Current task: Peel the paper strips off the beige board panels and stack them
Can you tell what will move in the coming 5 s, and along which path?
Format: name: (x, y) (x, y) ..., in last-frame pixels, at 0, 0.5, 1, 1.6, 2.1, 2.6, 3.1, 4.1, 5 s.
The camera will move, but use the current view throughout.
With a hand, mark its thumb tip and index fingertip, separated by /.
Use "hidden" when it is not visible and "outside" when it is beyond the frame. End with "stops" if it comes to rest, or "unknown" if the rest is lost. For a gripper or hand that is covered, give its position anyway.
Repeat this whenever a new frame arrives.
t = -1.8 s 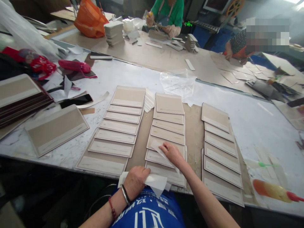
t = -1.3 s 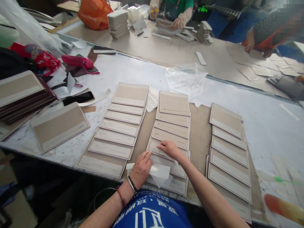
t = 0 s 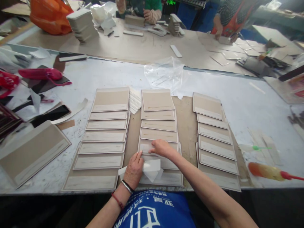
bundle of white paper strips: (147, 168) (147, 168) (147, 167) (147, 168) (145, 164) (142, 162) (146, 163) (148, 153) (148, 150)
white paper strip: (158, 151) (157, 149) (157, 149) (158, 150) (158, 150) (165, 150) stops
white paper strip: hidden hidden hidden hidden hidden hidden (156, 149) (157, 137) (159, 134)
left hand: (139, 161)/(143, 162) (139, 162)/(142, 164) (139, 162)/(142, 165) (139, 162)/(142, 164) (139, 163)/(143, 162) (152, 166)/(149, 168) (155, 168)/(149, 177) (142, 148)/(145, 151) (143, 146)/(146, 149)
right hand: (150, 152)/(154, 150) (172, 150)/(174, 151) (172, 150)/(174, 151) (180, 148)/(182, 148) (169, 162)/(168, 153) (150, 156)/(150, 164) (162, 143)/(159, 146) (150, 134)/(155, 136) (157, 137)/(162, 137)

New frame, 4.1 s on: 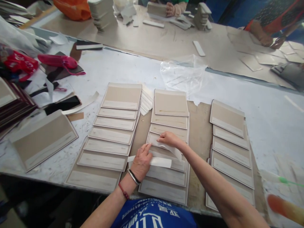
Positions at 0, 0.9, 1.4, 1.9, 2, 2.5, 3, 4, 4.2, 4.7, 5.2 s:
bundle of white paper strips: (153, 162) (154, 157) (153, 158) (152, 157) (153, 156) (152, 156) (154, 154) (162, 193) (168, 190) (153, 151) (153, 148)
white paper strip: hidden hidden hidden hidden hidden hidden hidden (161, 169) (178, 162) (167, 133) (167, 133)
left hand: (148, 156)/(151, 158) (148, 153)/(151, 156) (147, 154)/(150, 157) (148, 153)/(150, 157) (148, 153)/(150, 157) (147, 153)/(149, 157) (151, 153)/(153, 156) (172, 195)/(168, 197) (170, 200)/(167, 193) (152, 143)/(156, 138) (150, 140)/(155, 136)
right hand: (158, 140)/(163, 144) (166, 146)/(171, 147) (181, 147)/(184, 150) (181, 147)/(183, 149) (181, 148)/(182, 149) (181, 148)/(182, 149) (190, 149)/(191, 153) (167, 164)/(166, 167) (184, 143)/(182, 147) (161, 130)/(166, 134) (159, 128)/(163, 131)

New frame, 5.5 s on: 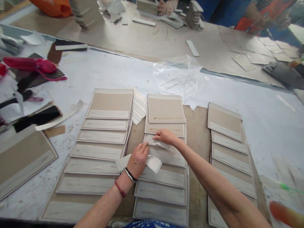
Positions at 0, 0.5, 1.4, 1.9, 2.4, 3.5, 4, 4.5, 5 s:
bundle of white paper strips: (148, 162) (148, 160) (150, 160) (150, 159) (151, 159) (137, 153) (144, 184) (148, 202) (148, 195)
white paper strip: (163, 144) (169, 144) (172, 144) (171, 144) (172, 147) (163, 166) stops
left hand: (145, 152)/(149, 147) (145, 152)/(149, 146) (144, 151)/(151, 143) (144, 152)/(151, 143) (145, 151)/(150, 143) (130, 147)/(138, 138) (160, 179)/(157, 175) (159, 198)/(157, 195) (161, 193)/(156, 190)
right hand: (153, 138)/(157, 141) (178, 143)/(180, 146) (177, 143)/(179, 143) (180, 144)/(182, 141) (172, 154)/(172, 149) (170, 160)/(174, 147) (161, 178)/(156, 171) (155, 189)/(157, 193) (169, 172)/(163, 169)

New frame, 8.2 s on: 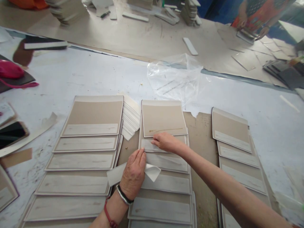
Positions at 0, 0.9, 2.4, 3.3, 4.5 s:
bundle of white paper strips: (135, 172) (137, 173) (137, 172) (152, 167) (162, 179)
left hand: (140, 162)/(147, 152) (139, 163)/(149, 150) (139, 161)/(147, 149) (164, 172)/(161, 168) (172, 180)/(168, 174)
right hand: (152, 142)/(155, 145) (177, 145)/(181, 147) (175, 161)/(179, 147) (162, 175)/(162, 163) unknown

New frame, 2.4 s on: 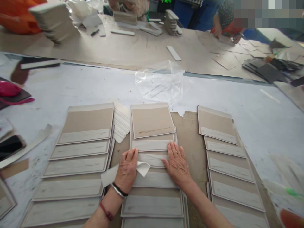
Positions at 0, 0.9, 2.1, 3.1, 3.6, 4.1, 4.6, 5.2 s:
bundle of white paper strips: (128, 171) (139, 163) (150, 174) (142, 154) (142, 152) stops
white paper strip: hidden hidden (161, 164) (150, 132) stops
left hand: (130, 161)/(137, 149) (149, 166)/(148, 164) (157, 173)/(157, 169) (137, 147)/(140, 147) (135, 148)/(140, 146) (136, 145)/(141, 145) (137, 146)/(141, 147) (137, 147)/(140, 148)
right hand: (164, 158)/(168, 145) (147, 169)/(148, 159) unknown

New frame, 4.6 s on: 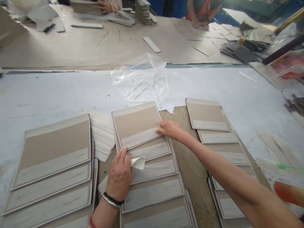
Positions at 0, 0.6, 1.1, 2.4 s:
right hand: (158, 130)/(161, 130) (156, 131)/(160, 128) (157, 130)/(161, 129) (163, 126)/(163, 126)

